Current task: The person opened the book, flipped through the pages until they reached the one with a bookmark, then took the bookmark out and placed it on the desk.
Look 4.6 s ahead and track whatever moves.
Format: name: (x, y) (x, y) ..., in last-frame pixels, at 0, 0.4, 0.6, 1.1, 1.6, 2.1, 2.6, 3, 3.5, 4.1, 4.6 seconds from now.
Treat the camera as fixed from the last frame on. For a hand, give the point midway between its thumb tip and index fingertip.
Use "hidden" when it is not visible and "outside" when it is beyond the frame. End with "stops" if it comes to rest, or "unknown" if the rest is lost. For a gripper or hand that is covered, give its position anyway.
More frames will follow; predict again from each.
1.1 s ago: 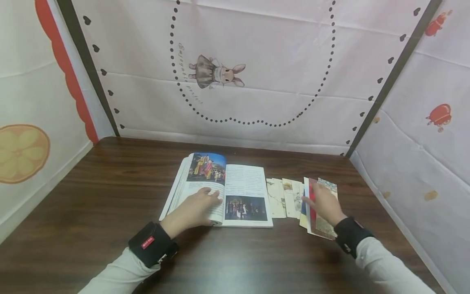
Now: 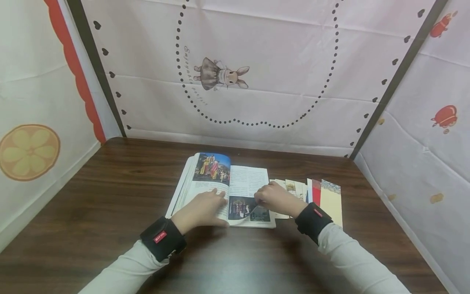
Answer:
left hand: (219, 213) (223, 215) (227, 207) (223, 203) (204, 180) (214, 201) (216, 202) (222, 211) (225, 204) (217, 197) (191, 187)
right hand: (249, 204) (235, 189) (230, 190) (245, 210) (244, 212) (245, 210) (243, 214) (238, 204) (225, 199) (246, 207) (246, 213)

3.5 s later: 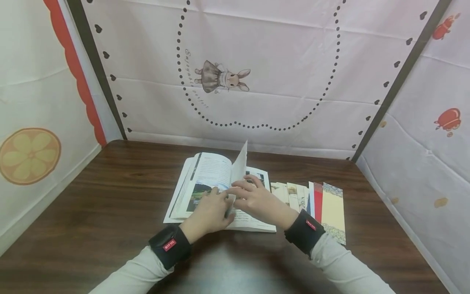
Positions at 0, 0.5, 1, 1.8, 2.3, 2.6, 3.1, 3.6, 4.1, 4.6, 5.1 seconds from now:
left hand: (226, 207) (218, 200) (192, 191) (215, 212) (220, 219) (224, 216) (218, 204) (205, 181) (212, 210) (217, 214) (220, 222)
right hand: (226, 202) (247, 210) (248, 216) (251, 209) (247, 189) (241, 186) (247, 199) (244, 213) (245, 215) (247, 218) (241, 208)

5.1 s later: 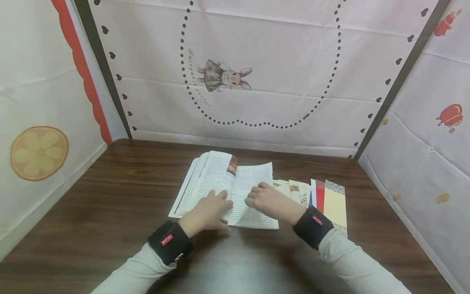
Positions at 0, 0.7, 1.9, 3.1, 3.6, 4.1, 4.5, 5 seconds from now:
left hand: (223, 218) (222, 199) unknown
right hand: (243, 204) (239, 184) (243, 210) (241, 192) (234, 184) (246, 205) stops

